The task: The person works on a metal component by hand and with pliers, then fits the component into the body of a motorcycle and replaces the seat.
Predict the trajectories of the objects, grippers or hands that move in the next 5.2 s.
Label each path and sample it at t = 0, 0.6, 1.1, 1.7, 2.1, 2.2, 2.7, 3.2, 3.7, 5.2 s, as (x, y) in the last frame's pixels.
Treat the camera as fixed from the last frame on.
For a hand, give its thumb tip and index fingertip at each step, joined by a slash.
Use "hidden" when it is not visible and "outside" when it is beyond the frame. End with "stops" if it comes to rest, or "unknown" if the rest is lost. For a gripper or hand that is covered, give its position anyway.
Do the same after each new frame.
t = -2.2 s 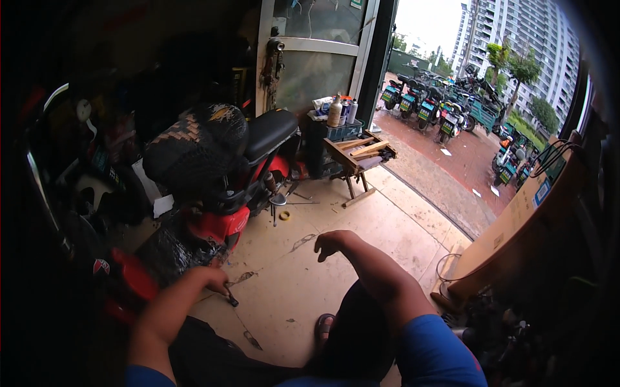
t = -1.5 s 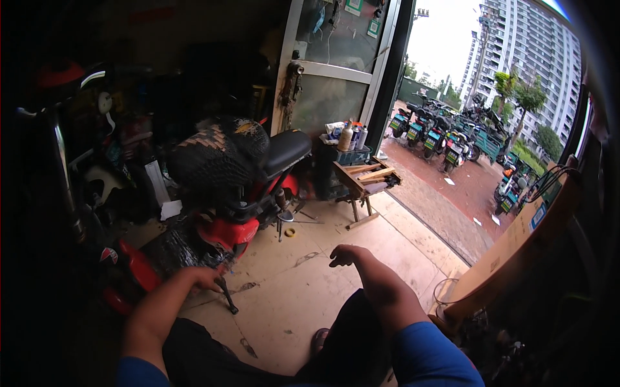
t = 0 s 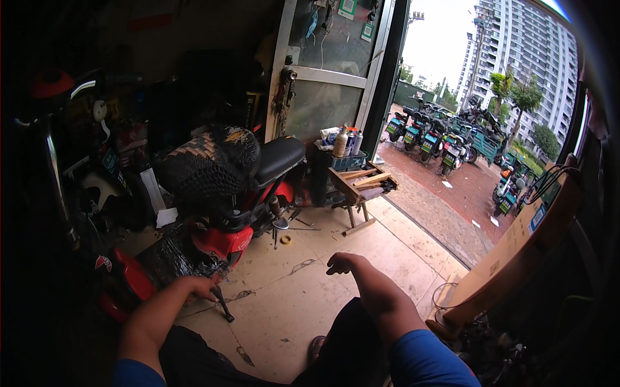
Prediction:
left hand: (218, 303)/(219, 292) (219, 303)/(219, 293) (219, 304)/(217, 293) (218, 302)/(219, 295) (220, 303)/(220, 297) (219, 303)/(219, 297) (218, 301)/(220, 295) (219, 303)/(217, 295) (215, 293)/(227, 282) (220, 303)/(224, 290)
right hand: (329, 274)/(333, 272) (330, 275)/(333, 272) (329, 275)/(333, 272) (329, 277)/(331, 268) (330, 275)/(335, 273) (330, 275)/(335, 273) (330, 277)/(334, 271) (330, 276)/(335, 272) (342, 273)/(340, 263) (340, 274)/(343, 263)

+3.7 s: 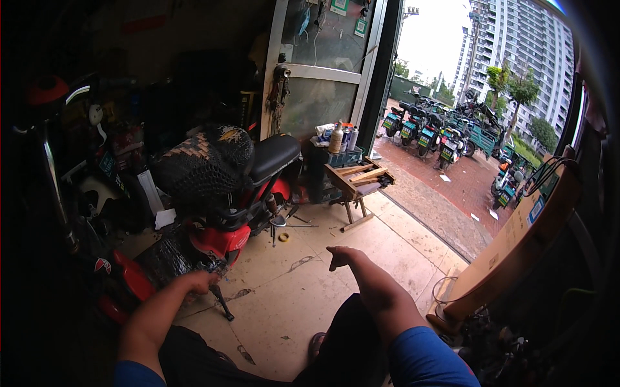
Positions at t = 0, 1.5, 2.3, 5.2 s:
red electric scooter with black seats: (214, 223) (214, 223) (214, 223) (201, 228)
left hand: (204, 294)/(214, 283) (209, 304)/(212, 291) (196, 288)/(185, 262) unknown
right hand: (327, 269)/(325, 260) (325, 270)/(328, 259) (306, 271)/(305, 258) (231, 177)/(229, 165)

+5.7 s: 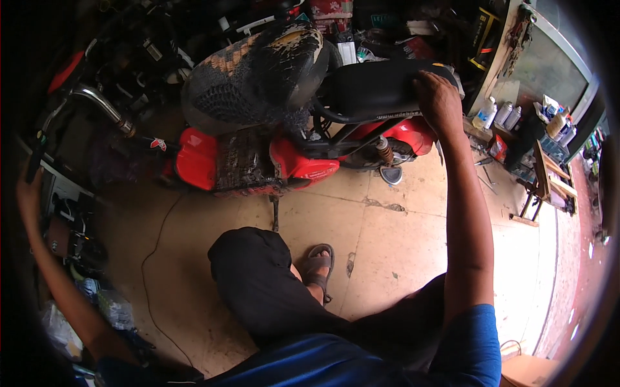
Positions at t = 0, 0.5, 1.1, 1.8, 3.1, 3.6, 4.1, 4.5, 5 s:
left hand: (37, 169)/(30, 158) (46, 162)/(37, 153) (82, 126)/(60, 113) (371, 140)/(363, 85) (352, 79)/(330, 67) (350, 82)/(334, 68) (354, 75)/(336, 64) (342, 63)/(340, 65) (339, 63)/(340, 64)
right hand: (418, 83)/(422, 71) (448, 86)/(449, 92) (451, 92)/(445, 98) (445, 100)/(452, 98) (436, 102)/(449, 94) (428, 111)/(453, 82) (428, 109)/(453, 82) (426, 104)/(452, 84) (426, 104)/(450, 84)

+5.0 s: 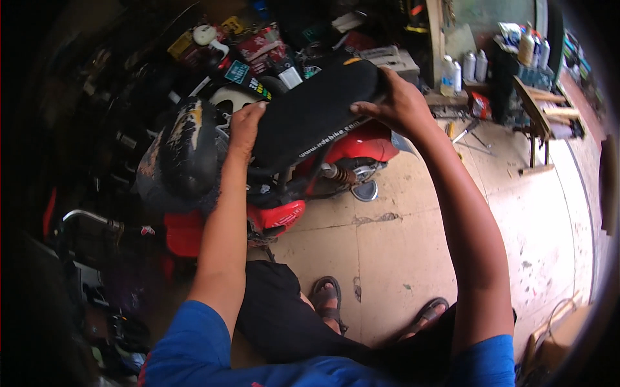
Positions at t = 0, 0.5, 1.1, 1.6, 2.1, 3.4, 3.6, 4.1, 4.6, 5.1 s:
red electric scooter with black seats: (252, 189) (249, 196) (245, 202) (248, 197) (259, 194) (259, 175) stops
left hand: (264, 103)/(268, 101) (271, 102)/(275, 101) (273, 100)/(277, 101) (289, 103)/(290, 100) (281, 104)/(285, 105) (279, 110)/(280, 105) stops
right hand: (362, 108)/(385, 70) (364, 107)/(387, 70) (364, 108)/(391, 75) (333, 77)/(339, 61) (314, 67)/(334, 71) (314, 81)/(327, 80) stops

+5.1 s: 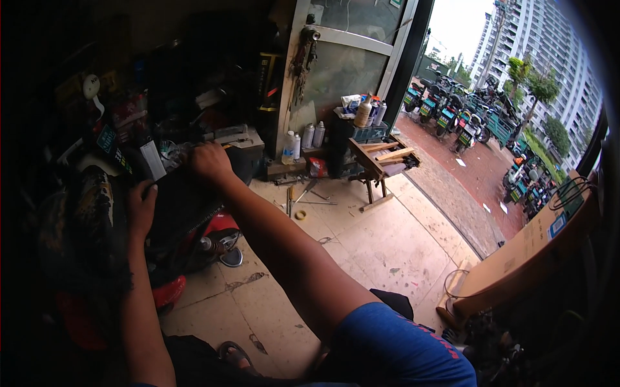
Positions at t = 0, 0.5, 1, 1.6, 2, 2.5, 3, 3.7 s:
red electric scooter with black seats: (137, 257) (137, 257) (136, 257) (137, 257) (137, 256) (138, 257) (138, 269) (135, 276)
right hand: (184, 156)/(197, 158) (184, 156)/(196, 158) (187, 155)/(195, 158) (186, 154)/(196, 157) (187, 154)/(196, 157) (186, 154)/(197, 157) (197, 154)/(206, 152) (184, 155)/(196, 156)

